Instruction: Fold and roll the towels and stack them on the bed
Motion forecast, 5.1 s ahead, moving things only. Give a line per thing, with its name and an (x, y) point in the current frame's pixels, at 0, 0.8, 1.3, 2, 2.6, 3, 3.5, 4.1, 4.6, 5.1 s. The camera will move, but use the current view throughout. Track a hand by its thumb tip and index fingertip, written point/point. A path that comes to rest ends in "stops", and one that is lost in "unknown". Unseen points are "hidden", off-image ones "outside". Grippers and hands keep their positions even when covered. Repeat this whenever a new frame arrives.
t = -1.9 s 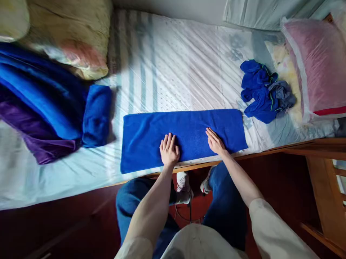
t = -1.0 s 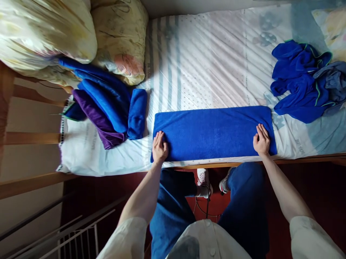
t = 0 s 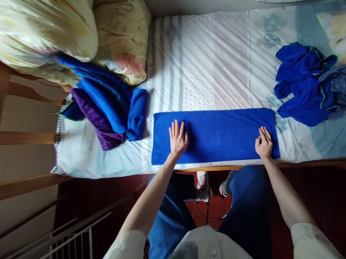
blue towel: (213, 136) (213, 136) (213, 136) (213, 136) (213, 136) (213, 136) (213, 136) (213, 136) (211, 137) (208, 154)
left hand: (186, 133)/(182, 122) (196, 143)/(195, 131) (197, 143)/(195, 131) (197, 143)/(195, 130) (197, 142)/(194, 132) (195, 143)/(194, 131) (201, 152)/(199, 141) (221, 171)/(219, 165) (215, 156)/(219, 157) (204, 189)/(206, 187)
right hand: (258, 137)/(257, 127) (232, 129)/(233, 118) (252, 118)/(254, 109) (257, 137)/(258, 125) (264, 146)/(267, 134) (263, 119)/(265, 110) (208, 138)/(200, 129) (210, 112)/(207, 112) (213, 109)/(210, 106) (217, 101)/(214, 101)

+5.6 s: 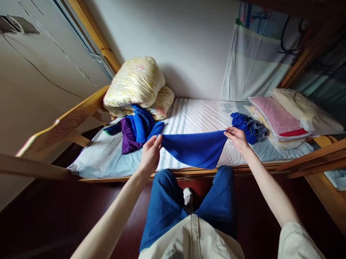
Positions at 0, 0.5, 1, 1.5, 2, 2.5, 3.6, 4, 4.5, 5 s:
blue towel: (196, 149) (204, 153) (203, 157) (195, 121) (196, 145) (197, 149) (196, 152) stops
left hand: (162, 138)/(161, 145) (170, 134)/(159, 135) (175, 141)/(170, 140) (176, 114)/(171, 112) (180, 160)/(178, 159) (178, 169)/(178, 164) (175, 157)/(176, 161) (175, 159)/(175, 162) (174, 159)/(175, 162) (171, 154)/(172, 158)
right hand: (222, 134)/(223, 131) (241, 142)/(244, 138) (233, 147)/(236, 145) (220, 123)/(224, 120) (212, 160)/(213, 159) (216, 165)/(215, 164) (215, 158)/(213, 159) (209, 138)/(208, 138) (209, 135)/(209, 136) (208, 135)/(208, 137)

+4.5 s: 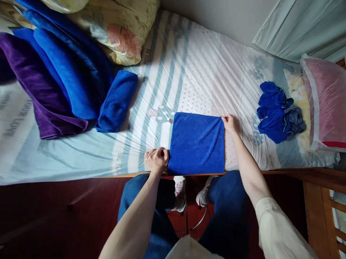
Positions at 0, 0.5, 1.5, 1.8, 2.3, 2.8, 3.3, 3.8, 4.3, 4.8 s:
left hand: (163, 149)/(164, 154) (157, 143)/(159, 150) (178, 114)/(177, 114) (178, 113)/(176, 113) (177, 109)/(175, 109) (178, 106)/(175, 99) (191, 118)/(188, 106) (192, 141)/(191, 129) (170, 166)/(169, 152) (163, 171)/(170, 160)
right hand: (222, 117)/(222, 117) (221, 118)/(219, 118) (220, 118)/(218, 118) (221, 117)/(218, 118) (221, 117)/(220, 120) (222, 112)/(222, 117) (205, 131)/(204, 120) (202, 140)/(202, 128) (223, 162)/(223, 152) (220, 171)/(216, 162)

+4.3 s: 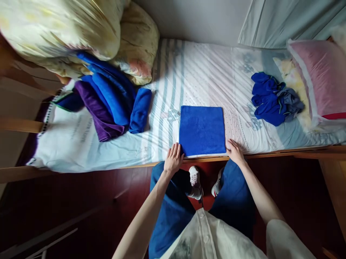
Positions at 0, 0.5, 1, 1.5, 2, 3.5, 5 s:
left hand: (182, 155)/(180, 144) (177, 159)/(182, 150) (184, 152)/(190, 147) (184, 148)/(185, 145) (183, 146)/(183, 146) (179, 147)/(180, 146) (179, 152)/(186, 147)
right hand: (227, 148)/(225, 140) (224, 155)/(219, 148) (222, 150)/(216, 147) (226, 147)/(222, 145) (222, 143)/(221, 143) (224, 144)/(224, 145) (226, 148)/(220, 144)

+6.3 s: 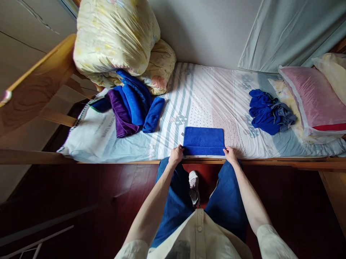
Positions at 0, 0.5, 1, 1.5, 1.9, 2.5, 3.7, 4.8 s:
blue towel: (204, 142) (204, 142) (204, 142) (204, 141) (204, 140) (203, 145) (203, 144) (203, 149)
left hand: (182, 148)/(182, 147) (182, 149)/(184, 145) (182, 155)/(188, 146) (182, 151)/(186, 147) (184, 147)/(185, 145) (181, 148)/(182, 145) (183, 150)/(187, 145) (183, 147)/(182, 145)

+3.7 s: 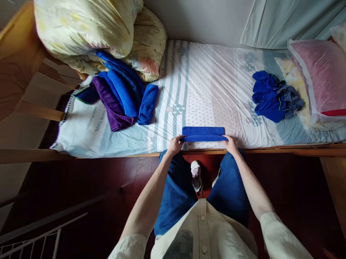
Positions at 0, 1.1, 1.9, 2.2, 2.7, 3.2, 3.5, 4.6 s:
blue towel: (203, 135) (204, 140) (205, 138) (204, 137) (168, 121) (126, 108) (122, 103) (126, 107)
left hand: (182, 141)/(186, 136) (182, 138)/(182, 136) (188, 135)/(183, 137) (186, 134)/(182, 132) (172, 135)/(166, 126) (139, 122)/(132, 121) (136, 121)/(129, 117) (136, 121)/(116, 115)
right hand: (223, 140)/(220, 135) (223, 138)/(224, 137) (222, 139)/(220, 130) (194, 141)/(192, 124) (150, 122)/(153, 117) (90, 109)/(98, 105) (85, 109)/(95, 104) (103, 116)/(106, 92)

